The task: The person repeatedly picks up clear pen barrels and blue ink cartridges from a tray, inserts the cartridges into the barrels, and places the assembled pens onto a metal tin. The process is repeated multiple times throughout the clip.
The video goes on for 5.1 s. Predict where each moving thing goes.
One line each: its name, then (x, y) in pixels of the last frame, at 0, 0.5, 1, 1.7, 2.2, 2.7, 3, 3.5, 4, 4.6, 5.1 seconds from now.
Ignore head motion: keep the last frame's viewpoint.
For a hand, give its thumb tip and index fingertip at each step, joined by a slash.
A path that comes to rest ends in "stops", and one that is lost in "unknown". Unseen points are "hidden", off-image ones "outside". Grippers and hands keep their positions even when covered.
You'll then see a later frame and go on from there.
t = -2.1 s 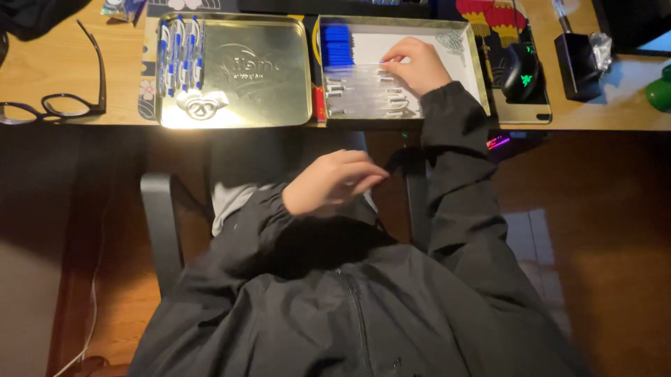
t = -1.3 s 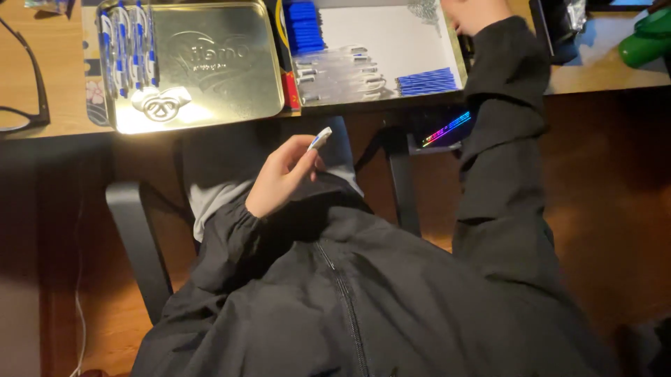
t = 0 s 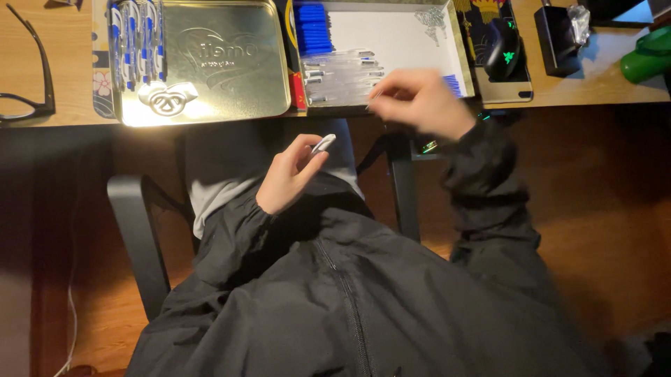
clear pen barrel with white clip: (322, 146) (315, 144) (314, 143) (319, 146) (310, 140) (302, 140) (308, 148) (311, 158) (311, 150) (312, 156) (309, 150)
small metal spring: (370, 102) (326, 133) hidden hidden hidden hidden hidden hidden hidden hidden hidden
blue ink cartridge: hidden hidden hidden hidden (430, 83) (384, 117) (345, 145) (338, 151) hidden hidden hidden
left hand: (325, 156)/(323, 148) (321, 154)/(320, 142) (320, 152)/(320, 139) (322, 156)/(322, 148) (313, 150)/(313, 143) (306, 145)/(307, 142) (314, 154)/(318, 141) (323, 161)/(332, 148) (318, 155)/(317, 149) (320, 158)/(318, 155) (316, 156)/(320, 141)
right hand: (371, 106)/(369, 102) (331, 136)/(325, 130) (339, 138)/(326, 131) (427, 83)/(428, 83) (431, 80)/(433, 81) (388, 108)/(376, 104) (375, 143)/(361, 146) (362, 144)/(349, 149) (356, 36)/(351, 46) (315, 46)/(318, 43) (318, 27)/(319, 30)

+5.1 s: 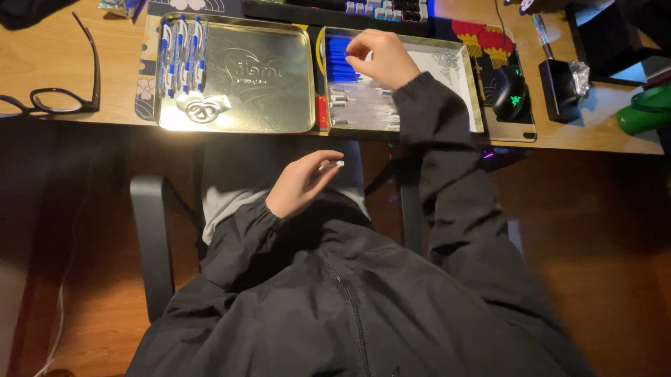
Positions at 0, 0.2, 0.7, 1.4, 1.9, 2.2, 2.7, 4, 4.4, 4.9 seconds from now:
clear pen barrel with white clip: (331, 165) (322, 160) (309, 166) (316, 172) (314, 171) (309, 169) (313, 171) (327, 158) (336, 165) (332, 165)
blue pen end piece: (349, 57) (357, 66) (356, 149) (346, 160) (346, 160) (335, 158) (330, 165) hidden hidden hidden
left hand: (337, 171)/(342, 158) (329, 165)/(337, 153) (324, 163)/(326, 154) (333, 169)/(334, 160) (332, 170)/(331, 162) (328, 165)/(327, 158) (332, 168)/(329, 160) (324, 165)/(329, 153) (333, 171)/(332, 163) (328, 170)/(328, 165)
right hand: (349, 56)/(350, 59) (357, 79)/(353, 52) (350, 147)/(342, 137) (340, 162)/(333, 162) (338, 162)/(330, 159) (348, 152)/(344, 148) (334, 163)/(331, 157) (349, 168)/(352, 121) (338, 177)/(338, 128) (351, 170)/(346, 127)

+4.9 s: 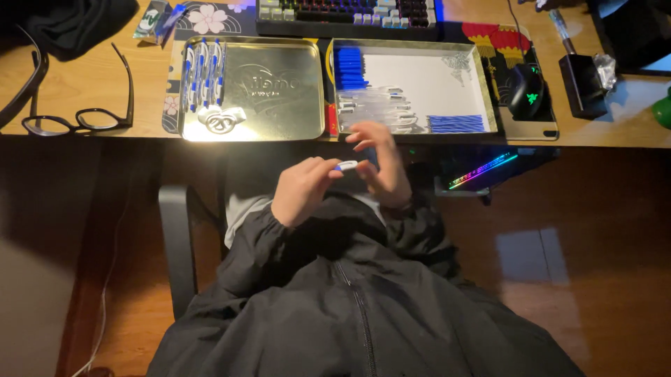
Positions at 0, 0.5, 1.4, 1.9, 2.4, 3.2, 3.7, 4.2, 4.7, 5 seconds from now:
clear pen barrel with white clip: (342, 167) (339, 164) (348, 169) (341, 166) (340, 167) (348, 171) (334, 157) (331, 151) (335, 153) (206, 115)
blue pen end piece: hidden (358, 162) hidden hidden hidden hidden (351, 154) (346, 147) (349, 148) (323, 122)
left hand: (338, 171)/(339, 166) (337, 170)/(333, 166) (341, 175)/(340, 173) (341, 172)/(334, 168) (340, 173)/(334, 169) (339, 174)/(345, 168) (330, 163)/(329, 157) (322, 156)/(323, 149) (325, 159)/(328, 150) (206, 122)/(211, 120)
right hand: (358, 169)/(354, 128) (369, 162)/(363, 125) (330, 176)/(326, 142) (357, 161)/(347, 135) (352, 161)/(347, 134) (329, 182)/(326, 139) (362, 155)/(353, 133) (368, 148)/(356, 135) (358, 163)/(353, 128) (388, 142)/(384, 117)

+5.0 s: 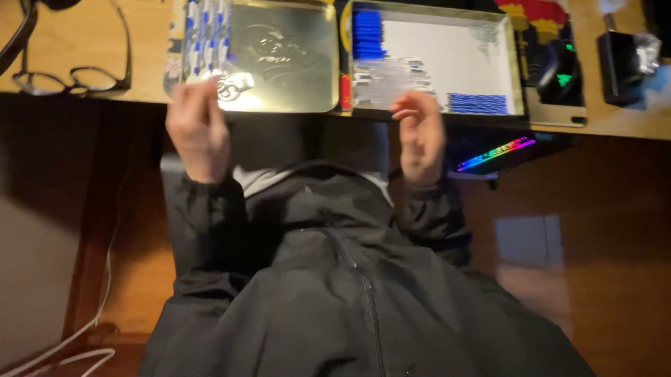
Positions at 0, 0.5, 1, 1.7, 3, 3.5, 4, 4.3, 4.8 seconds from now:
clear pen barrel with white clip: (213, 82) (243, 52) (264, 31) hidden (237, 32) stops
blue pen end piece: (339, 96) (301, 54) (270, 20) hidden hidden hidden hidden hidden hidden
clear pen barrel with white clip: hidden hidden hidden hidden hidden hidden (417, 69) (404, 106) (359, 149)
left hand: (212, 90)/(218, 87) (210, 40)/(212, 27) (259, 41)/(258, 49) (249, 34)/(230, 26) (371, 98)/(370, 89) (367, 86)/(363, 88) (370, 71)/(375, 63) (354, 112)/(359, 105) (357, 159)/(364, 154)
right hand: (410, 123)/(407, 95) (414, 108)/(416, 89) (420, 107)/(415, 91) (420, 105)/(406, 102) (440, 103)/(426, 100) (438, 101)/(423, 100) (447, 104)/(452, 81) (451, 112)/(439, 97) (356, 149)/(353, 142)

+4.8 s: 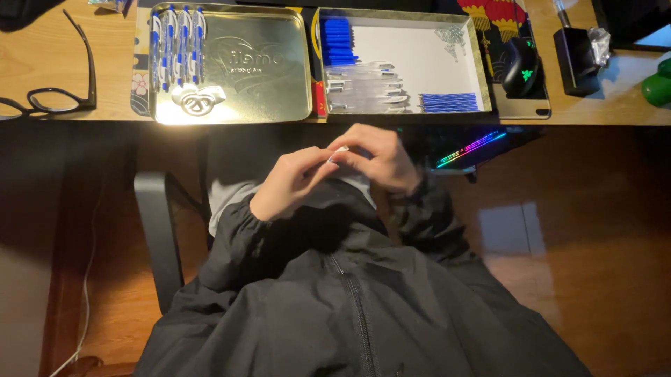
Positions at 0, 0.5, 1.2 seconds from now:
clear pen barrel with white clip: (334, 156) (311, 131) (307, 130)
left hand: (334, 166)/(340, 160) (307, 140)/(318, 137) (305, 137)/(316, 137)
right hand: (332, 156)/(328, 149) (391, 44)/(391, 48) (458, 56)/(454, 62)

